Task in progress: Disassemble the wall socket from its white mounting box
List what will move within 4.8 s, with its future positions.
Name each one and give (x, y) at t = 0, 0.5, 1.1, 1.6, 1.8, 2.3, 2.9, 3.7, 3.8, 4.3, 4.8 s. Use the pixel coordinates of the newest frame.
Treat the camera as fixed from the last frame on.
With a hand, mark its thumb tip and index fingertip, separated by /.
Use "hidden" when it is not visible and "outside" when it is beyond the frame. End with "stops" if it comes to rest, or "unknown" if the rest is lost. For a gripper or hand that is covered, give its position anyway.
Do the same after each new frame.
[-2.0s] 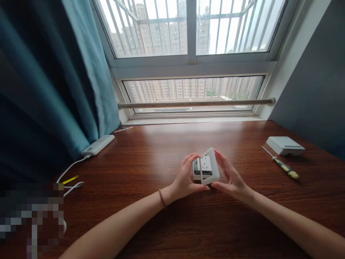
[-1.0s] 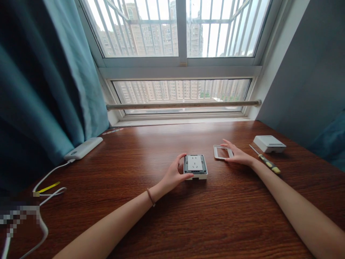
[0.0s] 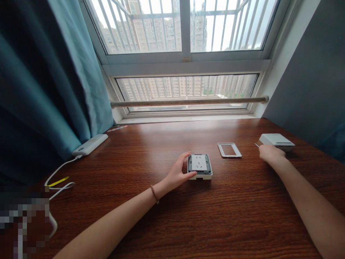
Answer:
yellow and black screwdriver: (251, 151) (241, 146) (198, 137) (198, 143) (198, 142) (192, 145) (184, 148) (185, 147) (187, 147) (184, 146) (184, 146)

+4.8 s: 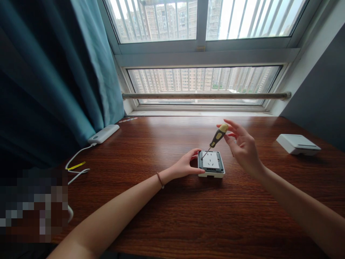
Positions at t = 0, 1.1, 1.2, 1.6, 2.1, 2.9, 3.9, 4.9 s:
right hand: (224, 135)/(225, 120) (224, 137)/(222, 128) (226, 136)/(224, 126) (222, 138)/(224, 129) (223, 138)/(224, 125) (222, 137)/(224, 129) (222, 141)/(218, 134) (224, 137)/(223, 129)

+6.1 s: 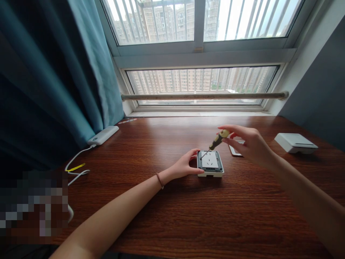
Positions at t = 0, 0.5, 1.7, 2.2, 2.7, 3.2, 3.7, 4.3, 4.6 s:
yellow and black screwdriver: (215, 143) (214, 143) (215, 144) (213, 139) (203, 138) (200, 139) (200, 138) (197, 137) (197, 137)
left hand: (204, 174)/(204, 151) (204, 173)/(204, 152) (204, 174)/(203, 150) (220, 144)/(214, 138) (207, 135)/(209, 129) (208, 140)/(203, 126) (209, 142)/(206, 129) stops
right hand: (225, 139)/(217, 128) (222, 140)/(216, 126) (218, 139)/(220, 130) (211, 143)/(220, 131) (214, 174)/(216, 148) stops

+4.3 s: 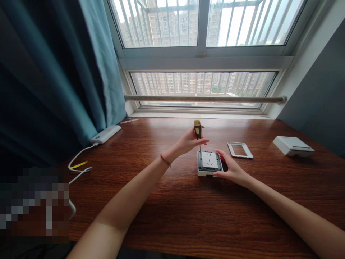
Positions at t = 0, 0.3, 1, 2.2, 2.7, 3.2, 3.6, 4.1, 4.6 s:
yellow and black screwdriver: (199, 137) (199, 137) (202, 137) (211, 134) (217, 141) (215, 143) (212, 143) (210, 142) (211, 140)
left hand: (209, 141)/(206, 129) (208, 143)/(206, 129) (207, 143)/(203, 139) (213, 143)/(208, 127) (204, 177)/(201, 149) unknown
right hand: (214, 174)/(215, 151) (214, 174)/(215, 150) (214, 174)/(211, 155) (214, 128)/(218, 121) (216, 131)/(221, 131) (215, 134)/(219, 133) (212, 139)/(211, 130) (214, 136)/(210, 128) (216, 135)/(212, 125)

